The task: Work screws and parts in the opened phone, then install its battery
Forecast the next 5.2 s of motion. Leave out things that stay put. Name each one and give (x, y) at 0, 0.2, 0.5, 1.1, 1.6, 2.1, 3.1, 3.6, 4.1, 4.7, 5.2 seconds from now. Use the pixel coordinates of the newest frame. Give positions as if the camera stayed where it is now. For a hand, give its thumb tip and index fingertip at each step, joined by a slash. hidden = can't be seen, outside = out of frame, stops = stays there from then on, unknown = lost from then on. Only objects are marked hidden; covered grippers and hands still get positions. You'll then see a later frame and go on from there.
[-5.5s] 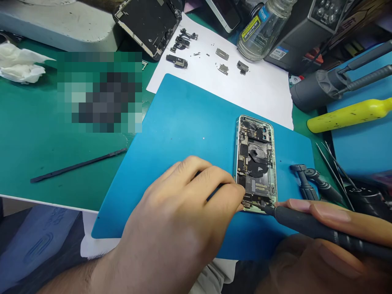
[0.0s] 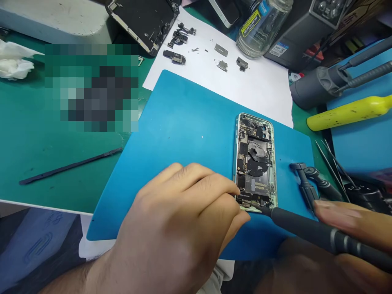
dark gray ringed screwdriver: hidden hidden hidden (295, 220) (279, 209) (354, 175) (342, 168) stops
left hand: (242, 197)/(235, 215) (241, 199)/(234, 216) (248, 205)/(246, 217) (215, 186)/(245, 192) (238, 196)/(257, 205) (254, 218)/(259, 204) (261, 201)/(254, 181) (243, 202)/(255, 197) (253, 215)/(252, 203) (246, 217)/(248, 201) (253, 224)/(253, 206)

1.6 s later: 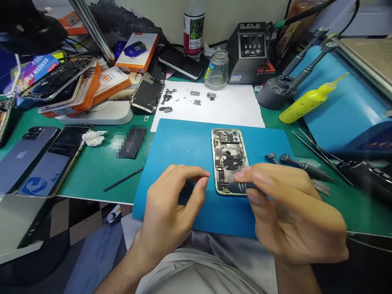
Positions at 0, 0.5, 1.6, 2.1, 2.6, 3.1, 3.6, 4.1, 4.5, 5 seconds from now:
dark gray ringed screwdriver: (246, 188) (324, 153) (310, 148) stops
black precision screwdriver: (273, 159) (273, 159) (273, 159) (273, 159) (273, 159) (273, 159) (273, 159) (285, 154) (295, 151) (302, 160)
left hand: (200, 177)/(210, 179) (226, 195)/(230, 186) (224, 181)/(224, 171) (212, 184)/(225, 182) (220, 191)/(223, 186) (218, 194)/(221, 185) (219, 196)/(222, 186) (231, 203)/(225, 189) (183, 154)/(174, 163) (156, 123)/(148, 113)
right hand: (251, 184)/(250, 178) (320, 157)/(351, 129) (316, 175)/(301, 156) (306, 168)/(299, 155) (274, 165)/(274, 154) (223, 171)/(227, 174) (260, 146)/(269, 150) unknown

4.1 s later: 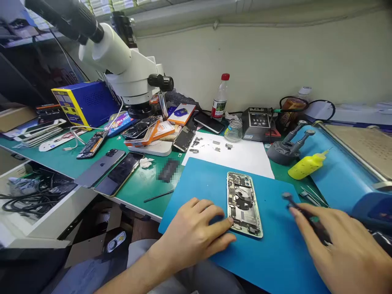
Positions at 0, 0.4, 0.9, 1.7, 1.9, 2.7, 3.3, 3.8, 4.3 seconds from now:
black precision screwdriver: (301, 216) (304, 207) (312, 217) (293, 218) (293, 218) (291, 217) (289, 214) (290, 216) (293, 219)
small silver SIM reader module: (217, 149) (217, 149) (217, 149) (220, 148) (222, 159) (214, 204) (232, 212) stops
left hand: (238, 234)/(234, 222) (206, 186)/(197, 192) (187, 162)/(183, 154) (223, 152)/(223, 143) (224, 164)/(223, 156) (217, 205)/(216, 203) (237, 212)/(232, 208) (232, 219)/(232, 211) (233, 218)/(234, 204)

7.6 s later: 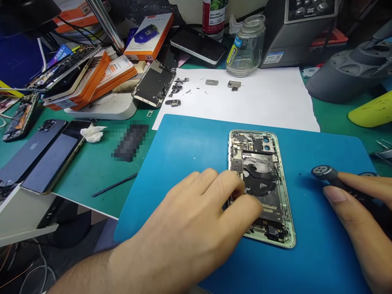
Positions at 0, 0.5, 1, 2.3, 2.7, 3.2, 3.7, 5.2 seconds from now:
opened phone chassis: (260, 186) (260, 186) (260, 186) (260, 186) (260, 186) (253, 181) (254, 183) (262, 185)
small silver SIM reader module: hidden (247, 205) (242, 203) (231, 200) (230, 201) (232, 199) stops
left hand: (240, 203)/(246, 207) (239, 210)/(246, 193) (215, 218)/(226, 214) (209, 212)/(224, 205) (207, 220)/(226, 209) (207, 231)/(232, 209) (221, 218)/(232, 209) (225, 217)/(232, 204)

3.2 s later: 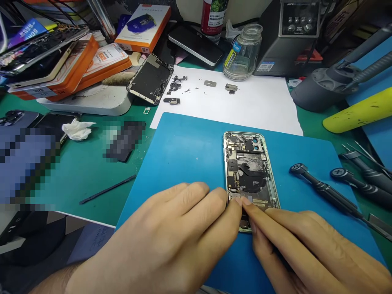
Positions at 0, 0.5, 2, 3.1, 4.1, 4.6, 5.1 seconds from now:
opened phone chassis: (250, 180) (250, 182) (257, 183) stops
left hand: (226, 234)/(238, 208) (235, 219)/(236, 208) (231, 216)/(236, 203) (232, 220)/(238, 203) (235, 220)/(238, 208) stops
right hand: (255, 224)/(244, 209) (261, 216)/(246, 193) (234, 177)/(242, 188) (236, 176)/(244, 186) (248, 174)/(245, 184) unknown

